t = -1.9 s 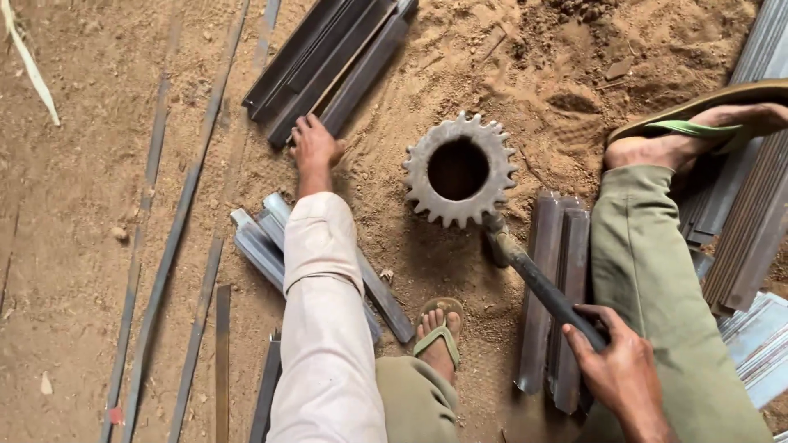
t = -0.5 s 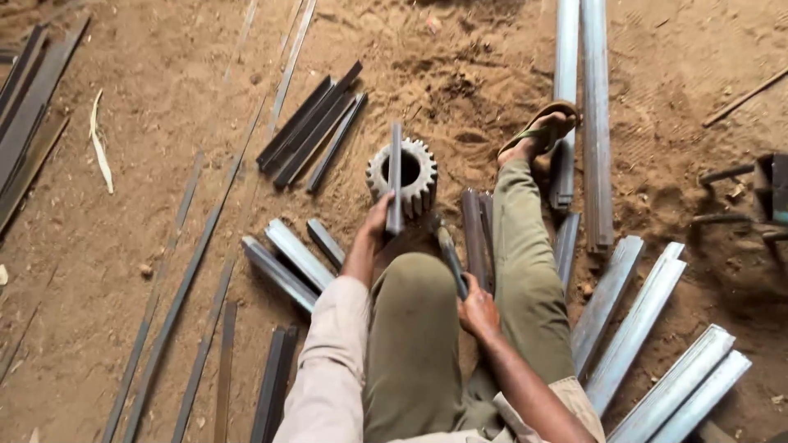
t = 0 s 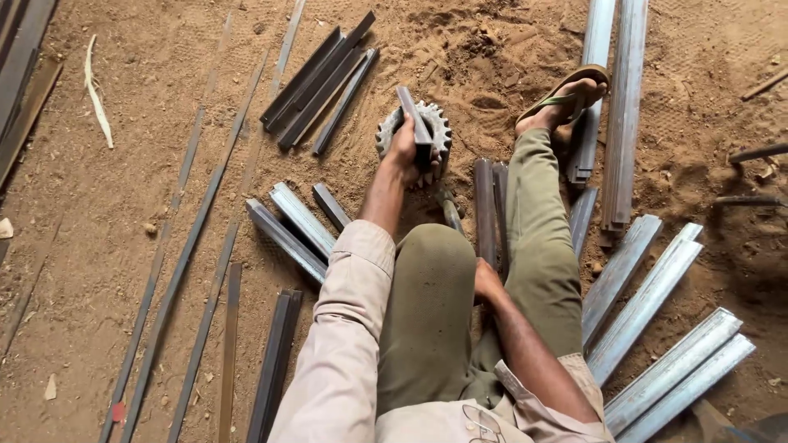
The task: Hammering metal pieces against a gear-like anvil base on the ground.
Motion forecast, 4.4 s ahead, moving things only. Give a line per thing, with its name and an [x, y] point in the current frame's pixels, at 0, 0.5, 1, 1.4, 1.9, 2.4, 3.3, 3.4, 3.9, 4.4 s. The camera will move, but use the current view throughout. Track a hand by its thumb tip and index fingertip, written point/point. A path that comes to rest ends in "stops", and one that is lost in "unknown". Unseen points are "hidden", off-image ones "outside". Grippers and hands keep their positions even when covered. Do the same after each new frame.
hammer with dark handle: [454, 224] [489, 207] [460, 160] [594, 143] [465, 168] [466, 191] [469, 189] [469, 191] [471, 193] [581, 245]
short steel angle piece: [414, 121] [418, 148] [415, 144] [419, 156] [404, 159] [432, 104] [424, 125] [425, 125] [426, 133] [428, 139]
left hand: [408, 113]/[433, 128] [427, 201]/[410, 203] [422, 203]/[417, 207] [420, 214]/[408, 214] [413, 211]/[393, 203] [429, 135]/[408, 122] [428, 140]/[437, 148] [430, 133]/[442, 145] [432, 157]/[437, 165] [428, 200]/[418, 203]
right hand: [455, 274]/[461, 272] [491, 275]/[493, 264] [465, 224]/[477, 223] [490, 200]/[489, 186] [468, 222]/[480, 222] [475, 243]/[493, 225] [473, 240]/[478, 246] [474, 243]/[491, 240] [475, 246]/[480, 252] [514, 270]/[512, 244]

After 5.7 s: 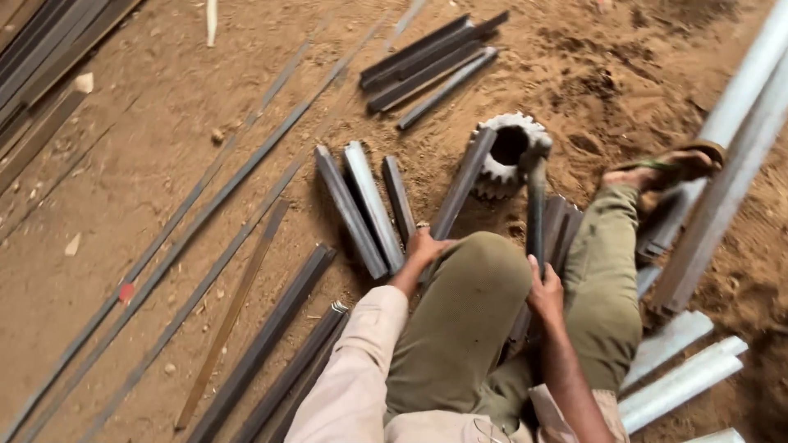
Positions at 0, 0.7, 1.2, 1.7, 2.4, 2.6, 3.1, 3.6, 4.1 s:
hammer with dark handle: [536, 207] [531, 208] [528, 203] [520, 196] [525, 200] [520, 199] [533, 199] [534, 201] [536, 213]
short steel angle piece: [463, 185] [397, 224] [396, 188] stops
short steel angle piece: [448, 89] [448, 89] [448, 89] [448, 89] [434, 123] [424, 110] [439, 119] [485, 144] [503, 137]
left hand: [455, 239]/[427, 227] [423, 262]/[408, 270] [397, 168]/[395, 162] [398, 112]/[393, 111] [408, 166]/[402, 168] [395, 149]/[388, 147] [446, 143]/[430, 150] [474, 191]/[460, 181] [500, 136]/[516, 171]
right hand: [528, 254]/[543, 258] [532, 263]/[526, 270] [525, 256]/[525, 266] [518, 247]/[518, 260] [521, 246]/[512, 261] [517, 247]/[512, 259] [530, 244]/[514, 258] [525, 250]/[510, 259] [525, 260]/[509, 267]

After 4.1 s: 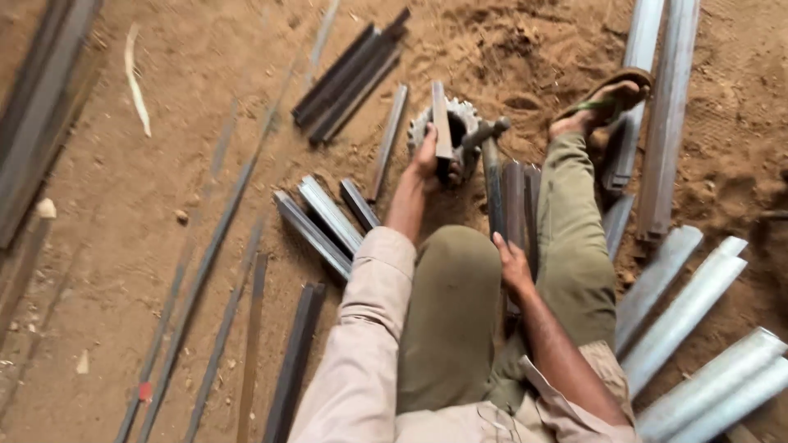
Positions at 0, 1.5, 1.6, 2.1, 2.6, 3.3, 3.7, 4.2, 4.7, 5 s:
hammer with dark handle: [492, 185] [647, 114] [656, 150] outside [490, 78] outside [458, 123] [458, 189] [463, 201] [484, 184]
short steel angle piece: [441, 123] [440, 143] [442, 142] [439, 147] [442, 144] [428, 143] [426, 155] [407, 55] [406, 119] [411, 195]
left hand: [432, 124]/[458, 152] [433, 197]/[423, 201] [435, 196]/[424, 200] [421, 193]/[400, 194] [425, 195]/[408, 187] [419, 191]/[404, 196] [421, 205]/[408, 209] [425, 139]/[391, 129] [407, 170]/[398, 171] [394, 264]/[392, 263]
right hand: [496, 233]/[485, 244] [538, 165]/[554, 151] [530, 165]/[548, 151] [525, 134]/[539, 115] [491, 144]/[496, 146] [492, 124]/[499, 103] [474, 173]/[474, 170] [468, 237]/[481, 223] [471, 246]/[482, 236] [483, 266]/[489, 246]

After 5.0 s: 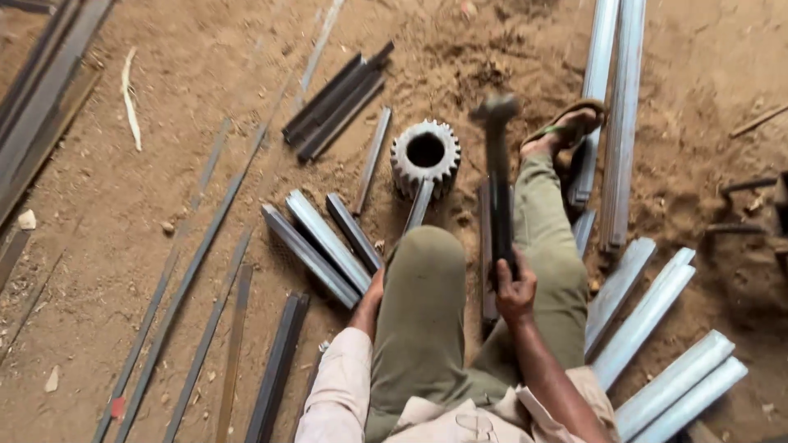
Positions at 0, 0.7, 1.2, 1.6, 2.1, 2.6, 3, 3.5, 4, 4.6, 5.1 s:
hammer with dark handle: [499, 185] [481, 222] [487, 234] [484, 238] [606, 216] [540, 104] [484, 155] [479, 222] [475, 216] [474, 227] [470, 218]
short steel angle piece: [417, 212] [416, 201] [440, 144] [449, 131] [438, 161] [441, 166] [446, 173] [412, 212] [379, 233] [365, 224] [365, 224]
short steel angle piece: [372, 161] [372, 161] [372, 161] [372, 161] [372, 161] [372, 161] [372, 161] [372, 161] [372, 161] [389, 145] [383, 138]
left hand: [404, 273]/[400, 273] [403, 233]/[400, 228] [438, 144]/[451, 161] [442, 124]/[459, 142] [444, 209]/[431, 211] [441, 216]/[433, 216] [442, 225]/[430, 223] [408, 237]/[419, 249] [399, 256]/[389, 267] [387, 190]/[366, 181] [383, 182]/[368, 179]
right hand: [498, 259]/[503, 242] [478, 263]/[490, 264] [476, 268]/[493, 276] [473, 261]/[492, 269] [540, 214]/[545, 200] [516, 184]/[528, 175] [484, 204]/[505, 198] [484, 274]/[485, 275] [483, 269]/[487, 261] [488, 250]/[497, 240] [484, 242]/[495, 236]

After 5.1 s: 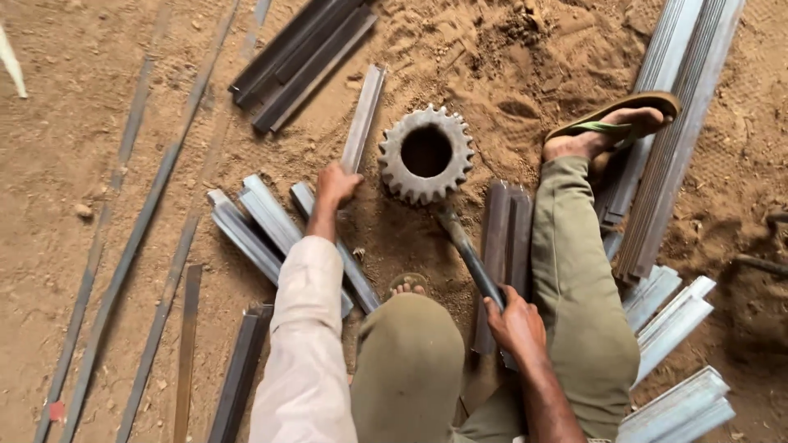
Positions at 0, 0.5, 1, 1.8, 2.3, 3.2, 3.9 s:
hammer with dark handle: [472, 258] [479, 268] [502, 249] [462, 262] [478, 255] [508, 242] [493, 249]
short steel angle piece: [362, 121] [429, 272] [433, 275] [405, 277] [441, 328] [424, 257] [423, 266]
left hand: [360, 177]/[341, 169] [379, 284]/[390, 303] [371, 308]/[379, 296] [390, 296]/[384, 291] [342, 271]/[406, 239] [387, 276]/[382, 278] [385, 263]/[374, 270]
right hand: [487, 299]/[501, 285] [466, 301]/[475, 306] [483, 309]/[511, 297] [469, 324]/[478, 316] [475, 311]/[485, 317] [489, 311]/[507, 301] [500, 318]/[498, 317]

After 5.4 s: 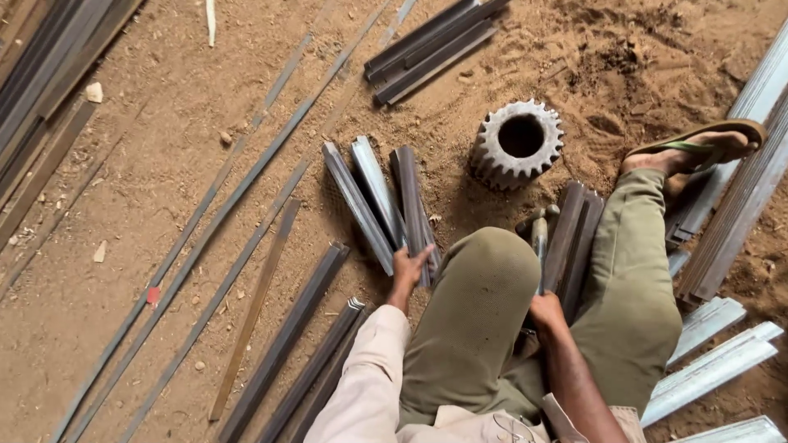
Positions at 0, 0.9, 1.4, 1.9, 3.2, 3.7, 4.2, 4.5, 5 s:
hammer with dark handle: [539, 246] [549, 246] [564, 192] [538, 213] [581, 228] [573, 238] [558, 265] [545, 260] [632, 211]
short steel angle piece: [415, 212] [435, 193] stops
short steel angle piece: [436, 64] [436, 64] [436, 64] [436, 64] [436, 64] [469, 80] [489, 170] [513, 206] [487, 196]
left hand: [430, 243]/[418, 240] [422, 261]/[412, 260] unknown
right hand: [521, 288]/[521, 295] [537, 271]/[552, 274] [573, 206]/[573, 196] [551, 217]/[552, 205] [610, 271]/[602, 248] [579, 263]/[575, 265] [549, 297]/[577, 290] [528, 279]/[528, 287] [576, 274]/[597, 261]

